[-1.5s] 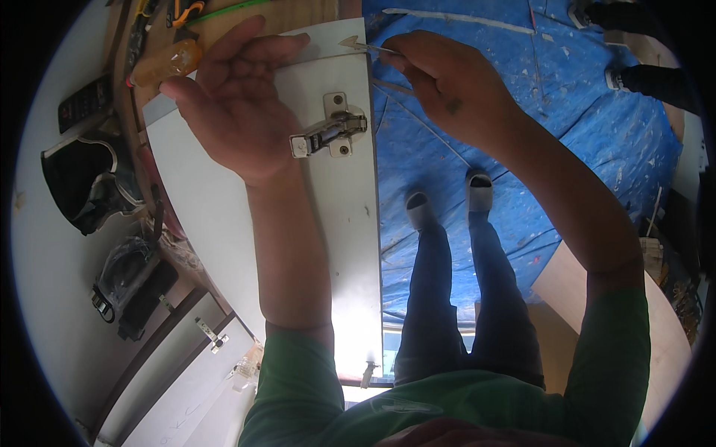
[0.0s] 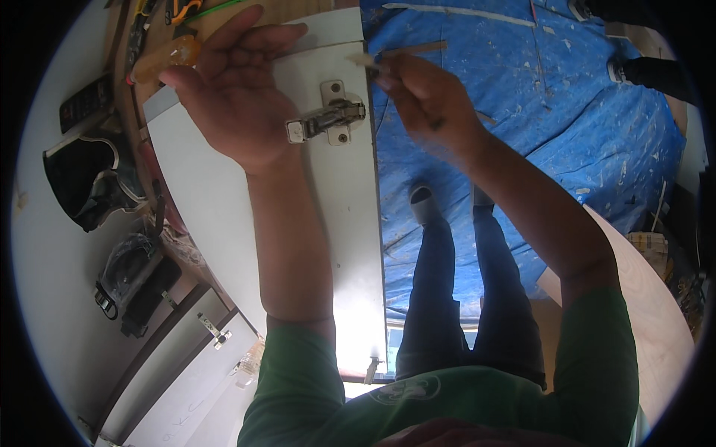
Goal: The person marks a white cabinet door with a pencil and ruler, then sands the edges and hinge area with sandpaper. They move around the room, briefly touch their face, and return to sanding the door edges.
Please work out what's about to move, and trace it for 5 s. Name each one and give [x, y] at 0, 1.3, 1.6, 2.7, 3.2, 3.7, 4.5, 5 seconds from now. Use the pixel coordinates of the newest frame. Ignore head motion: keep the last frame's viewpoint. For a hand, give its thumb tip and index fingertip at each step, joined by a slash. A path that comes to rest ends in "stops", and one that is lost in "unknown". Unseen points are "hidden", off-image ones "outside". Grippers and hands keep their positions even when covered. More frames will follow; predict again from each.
flat steel ruler: [387, 73] [454, 141] [419, 100] [439, 97] [415, 113] [435, 150] [422, 170] [459, 242]
left hand: [154, 94]/[250, 14] [165, 74]/[254, 13] [168, 79]/[260, 19] [166, 78]/[260, 15] [153, 97]/[248, 14] [144, 102]/[241, 17] [140, 98]/[228, 13] [148, 78]/[219, 21]
right hand: [388, 87]/[378, 78] [423, 160]/[401, 149] [427, 122]/[419, 113] [410, 93]/[400, 87] [402, 118]/[383, 105] [405, 155]/[388, 148] [399, 186]/[388, 178] [416, 257]/[403, 251]

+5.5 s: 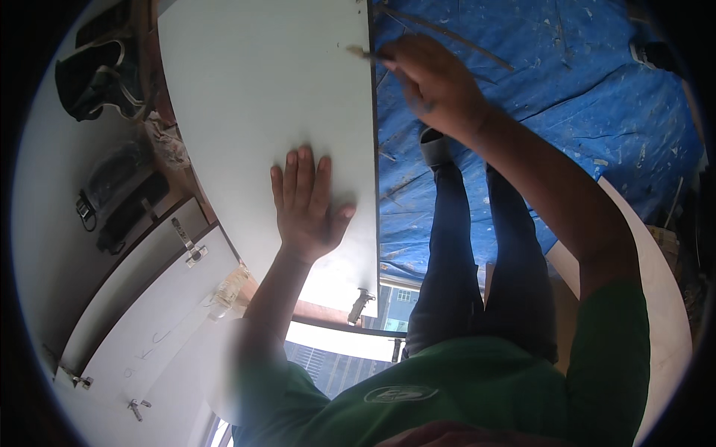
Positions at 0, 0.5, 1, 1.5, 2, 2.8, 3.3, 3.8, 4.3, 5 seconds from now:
flat steel ruler: [389, 59] [391, 56] [393, 53] [457, 209] [493, 196] [530, 183] [566, 198] [574, 199] [600, 239] [623, 233]
left hand: [352, 202]/[325, 152] [341, 234]/[319, 194] [340, 235]/[316, 195] [340, 231]/[321, 192] [339, 230]/[324, 190] [385, 54]/[314, 15] [408, 36]/outside [401, 17]/outside [446, 25]/outside [567, 265]/[555, 224]
right hand: [399, 70]/[384, 56] [388, 18]/[389, 19] [401, 73]/[398, 66] [408, 232]/[401, 224] [405, 67]/[397, 54] [531, 189]/[529, 182] [562, 203]/[559, 199] [570, 204]/[567, 202] [573, 206]/[574, 211] [608, 239]/[608, 231]

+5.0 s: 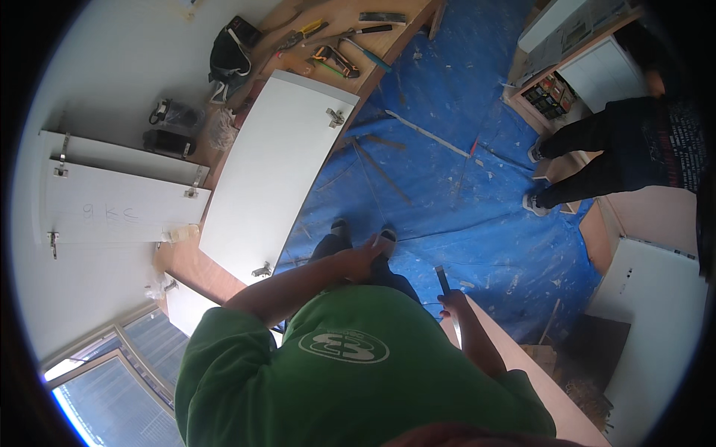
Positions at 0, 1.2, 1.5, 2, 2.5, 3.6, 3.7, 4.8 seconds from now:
flat steel ruler: [449, 296] [369, 66] [347, 24] stops
dark sandpaper pad: hidden hidden hidden hidden hidden [300, 76] [299, 78] [426, 77]
left hand: [381, 271]/[380, 256] [317, 186]/[315, 188] [366, 239]/[365, 247] [454, 243]/[455, 252] [491, 253]/[491, 261] [462, 251]/[460, 261] [463, 250]/[460, 262] [300, 230]/[284, 238]
right hand: [439, 303]/[440, 299] [449, 100]/[447, 100] [374, 36]/[368, 30] [319, 63]/[316, 59] [293, 74]/[298, 67] [306, 71]/[300, 65] [308, 74]/[302, 69] [426, 81]/[425, 78]

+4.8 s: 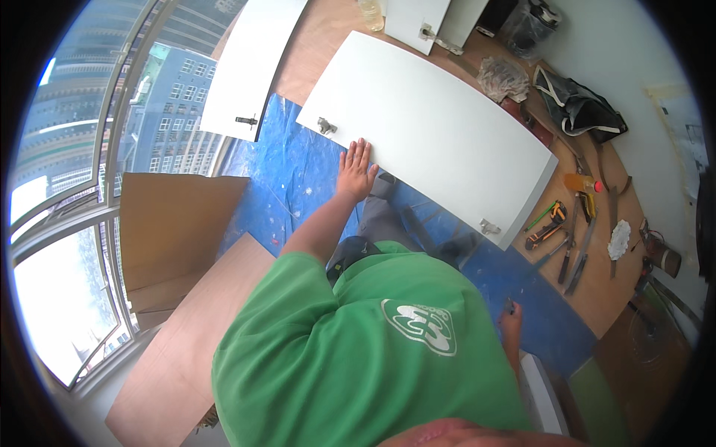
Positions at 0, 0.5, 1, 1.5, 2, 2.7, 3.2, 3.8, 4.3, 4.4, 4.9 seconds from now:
dark sandpaper pad: [509, 306] [502, 311] [498, 300] [484, 311] [458, 314] [446, 306] [445, 302] [418, 313] [411, 316] [405, 331] [378, 338]
left hand: [377, 166]/[369, 143] [317, 132]/[329, 132] [323, 130]/[340, 131] [309, 123]/[311, 122] [300, 121]/[296, 125] [298, 118]/[295, 120] [299, 129]/[303, 115] [298, 112]/[302, 115] [295, 111]/[290, 113] [303, 114]/[299, 117] [296, 116]/[293, 113]
right hand: [505, 305]/[509, 302] [498, 315]/[503, 307] [494, 310]/[498, 295] [481, 316]/[486, 308] [455, 311]/[455, 309] [443, 312]/[443, 308] [440, 302]/[443, 303] [419, 311]/[414, 314] [396, 321]/[406, 315] [389, 334]/[400, 329] [374, 335]/[372, 333]

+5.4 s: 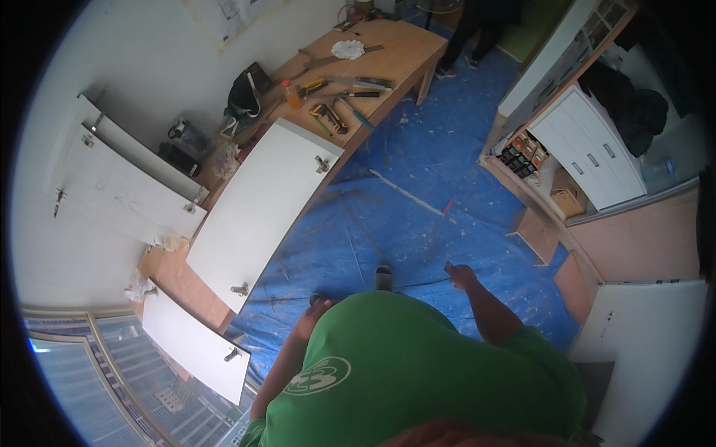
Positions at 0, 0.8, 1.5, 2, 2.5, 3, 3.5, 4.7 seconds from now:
dark sandpaper pad: [450, 268] [375, 248] [327, 202] [327, 184] [310, 208] [315, 201] [338, 161] [338, 166]
left hand: [329, 302]/[339, 305] [255, 261]/[266, 260] [281, 173]/[269, 162] unknown
right hand: [446, 264]/[449, 280] [379, 239]/[372, 235] [327, 212]/[326, 199] [326, 194]/[319, 180] [316, 219]/[301, 204] [319, 210]/[309, 195] [342, 180]/[336, 157] [338, 186]/[337, 163]

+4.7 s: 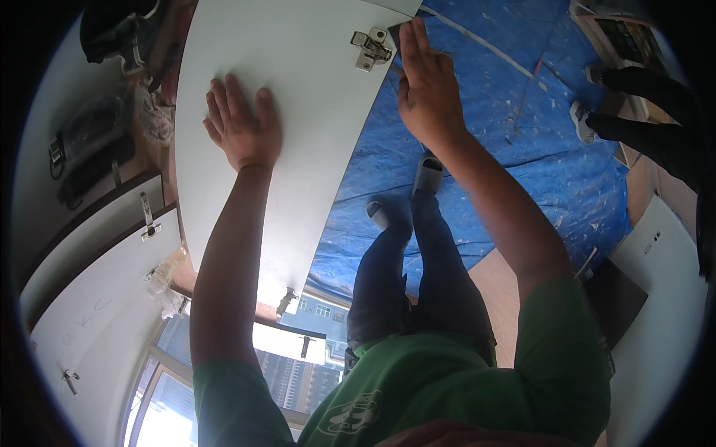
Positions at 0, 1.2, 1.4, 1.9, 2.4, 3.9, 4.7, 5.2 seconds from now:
dark sandpaper pad: [403, 37] [429, 23] [419, 18] [413, 27] [437, 41] [375, 144] [369, 96] hidden
right hand: [407, 79]/[402, 31] [416, 28]/[441, 11] [405, 16]/[414, 9] [397, 18]/[420, 15] [419, 50]/[451, 20] [365, 162]/[387, 127] [374, 106]/[379, 65] [367, 154]/[358, 128]

